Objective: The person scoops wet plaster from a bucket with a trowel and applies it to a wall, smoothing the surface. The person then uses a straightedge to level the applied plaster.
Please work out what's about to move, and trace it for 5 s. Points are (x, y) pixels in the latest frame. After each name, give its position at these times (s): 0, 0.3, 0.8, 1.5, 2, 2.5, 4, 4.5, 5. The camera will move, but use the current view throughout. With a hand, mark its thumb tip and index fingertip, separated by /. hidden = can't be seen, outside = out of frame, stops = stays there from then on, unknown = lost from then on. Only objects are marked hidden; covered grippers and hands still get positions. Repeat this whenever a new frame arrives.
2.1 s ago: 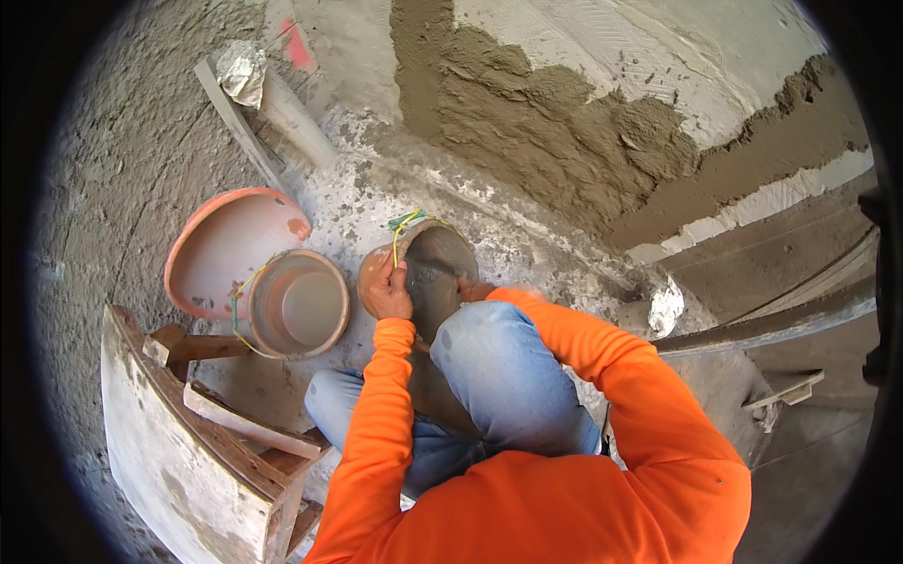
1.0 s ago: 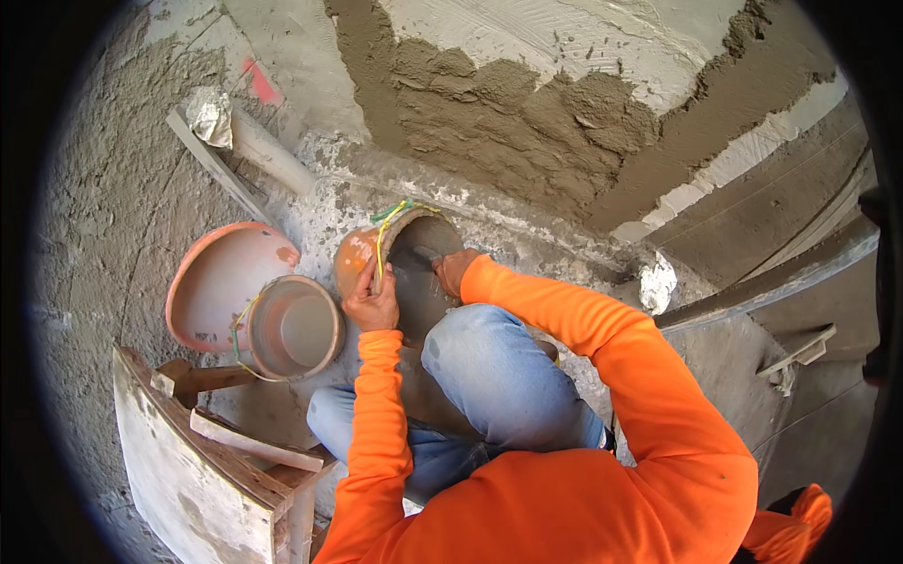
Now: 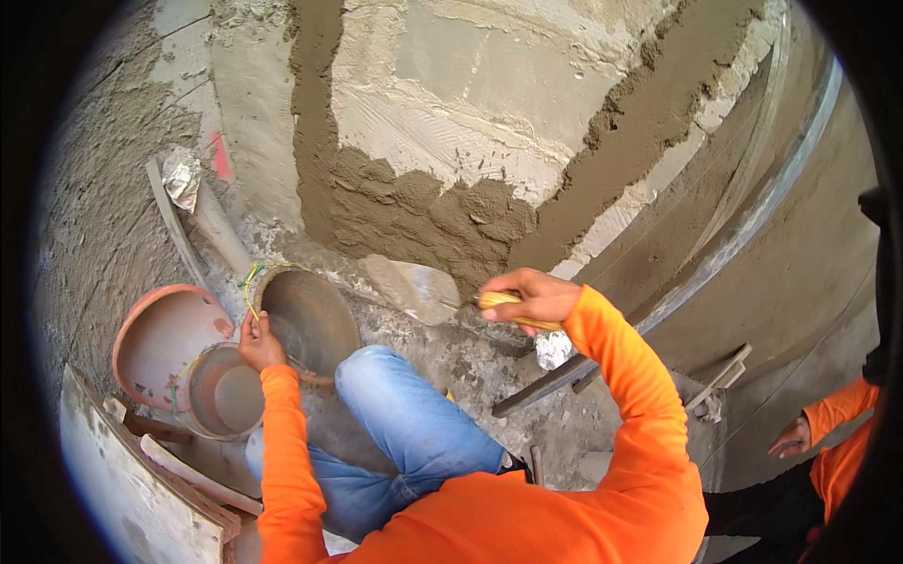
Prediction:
orange plaster bucket with yellow-green wire handle: (305, 324) (320, 339) (335, 355) (334, 353) (332, 354) (329, 355) (319, 353) (311, 351) (306, 348)
trowel with wooden handle: (449, 295) (517, 305) (512, 286) (542, 241) (521, 251) (520, 277) (454, 257) (399, 282) (347, 306)
left hand: (263, 314)/(253, 311) (291, 325)/(281, 320) (306, 334)/(296, 328) (303, 339)/(293, 333) (303, 341)/(295, 336) (297, 344)/(287, 339) (280, 343)/(272, 342) (274, 339)/(264, 338) (286, 329)/(274, 323)
right hand: (490, 316)/(488, 316) (547, 294)/(542, 306) (537, 292)/(546, 286) (559, 285)/(570, 269) (536, 295)/(549, 279) (534, 319)/(543, 303) (440, 276)/(450, 252) (319, 362)/(320, 355) (362, 339)/(362, 321)

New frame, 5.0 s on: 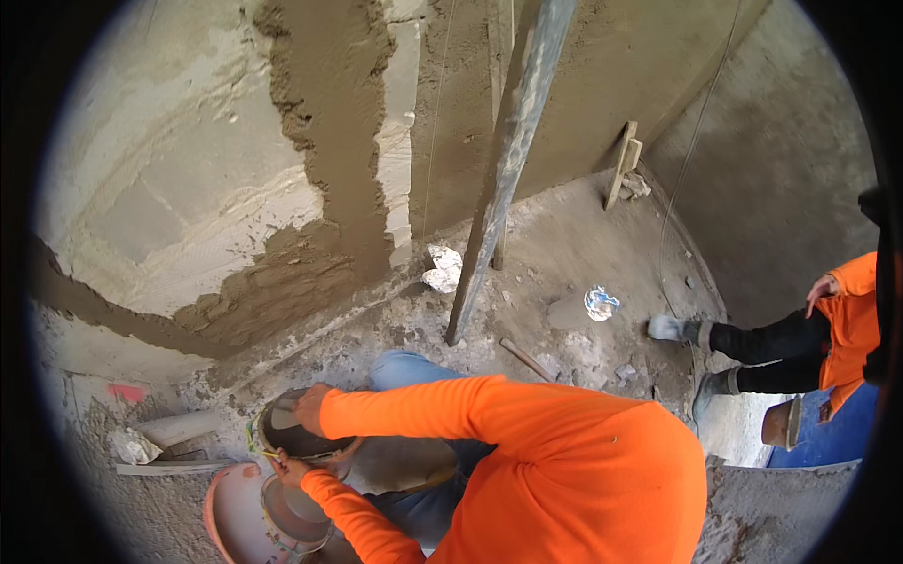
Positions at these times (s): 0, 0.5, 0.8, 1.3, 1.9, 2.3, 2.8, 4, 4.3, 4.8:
orange plaster bucket with yellow-green wire handle: (299, 434) (305, 435) (459, 369) (670, 321) (777, 303) hidden hidden hidden hidden hidden
trowel with wooden handle: (286, 413) (522, 378) (627, 463) (619, 425) (604, 372) (595, 341) (542, 350) (317, 494) (289, 485) (289, 485)
short white straightedge: (169, 468) (169, 468) (169, 468) (169, 468) (169, 468) (169, 468) (169, 468) (169, 468) (169, 468) (144, 439)
left hand: (277, 450)/(268, 452) (269, 482)/(243, 464) (582, 471)/(532, 416) (837, 313)/(827, 269) (573, 444)/(535, 402) outside outside outside outside outside
right hand: (315, 423)/(304, 409) (561, 408)/(562, 388) (639, 470)/(645, 464) (649, 431)/(646, 430) (644, 372)/(644, 376) (610, 343)/(614, 346) (562, 357)/(573, 354) (313, 502)/(315, 488) (154, 471)/(141, 460) (135, 461)/(133, 458)

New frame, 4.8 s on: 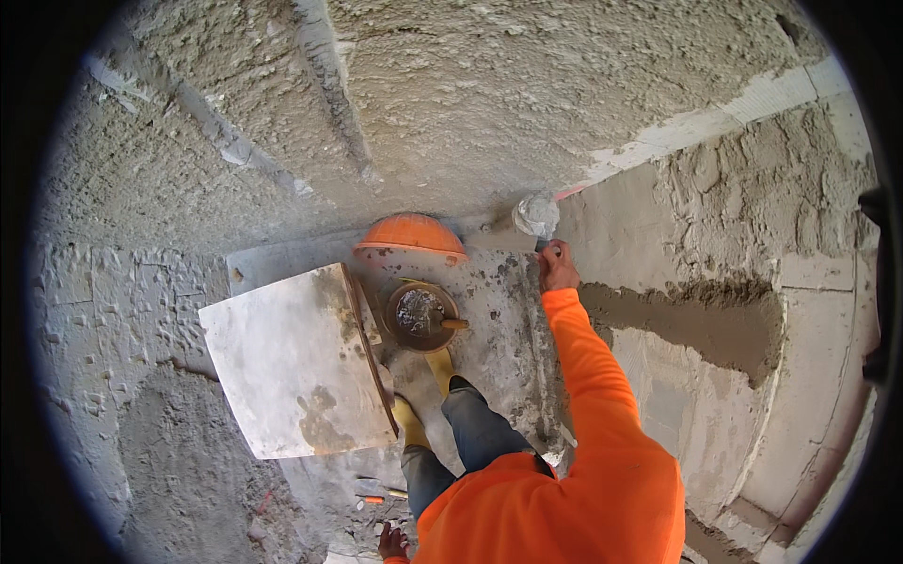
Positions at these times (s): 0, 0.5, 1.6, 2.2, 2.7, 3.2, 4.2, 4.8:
short white straightedge: (542, 245) (565, 389) (582, 374) (585, 373) (590, 387) (548, 456) (539, 405) (531, 369)
left hand: (397, 527)/(386, 517) (328, 464)/(321, 447) (346, 430)/(349, 410) (348, 428)/(351, 408) (377, 429)/(381, 409) (522, 424)/(512, 416) (560, 422)/(557, 396) (547, 351)/(526, 342)
right hand: (539, 258)/(543, 256) (611, 442)/(609, 449) (599, 459)/(597, 460) (596, 459)/(598, 460) (602, 473)/(598, 476) (601, 551)/(606, 550) (571, 496)/(555, 494) (563, 450)/(555, 444)

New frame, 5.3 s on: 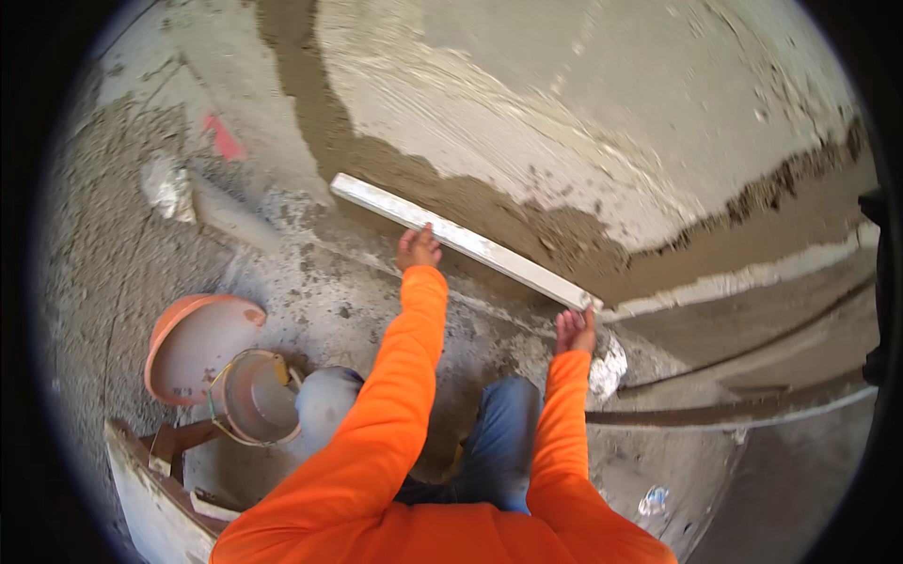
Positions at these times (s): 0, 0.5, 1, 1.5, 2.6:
short white straightedge: (466, 241) (460, 255) (463, 250) (469, 246) (476, 219)
left hand: (427, 226)/(414, 231) (420, 234)/(412, 239) (422, 228)/(410, 232) (425, 222)/(413, 228) (430, 195)/(415, 199)
right hand: (592, 307)/(582, 308) (569, 302)/(559, 307) (572, 298)/(563, 307) (583, 296)/(569, 304) (610, 289)/(600, 292)

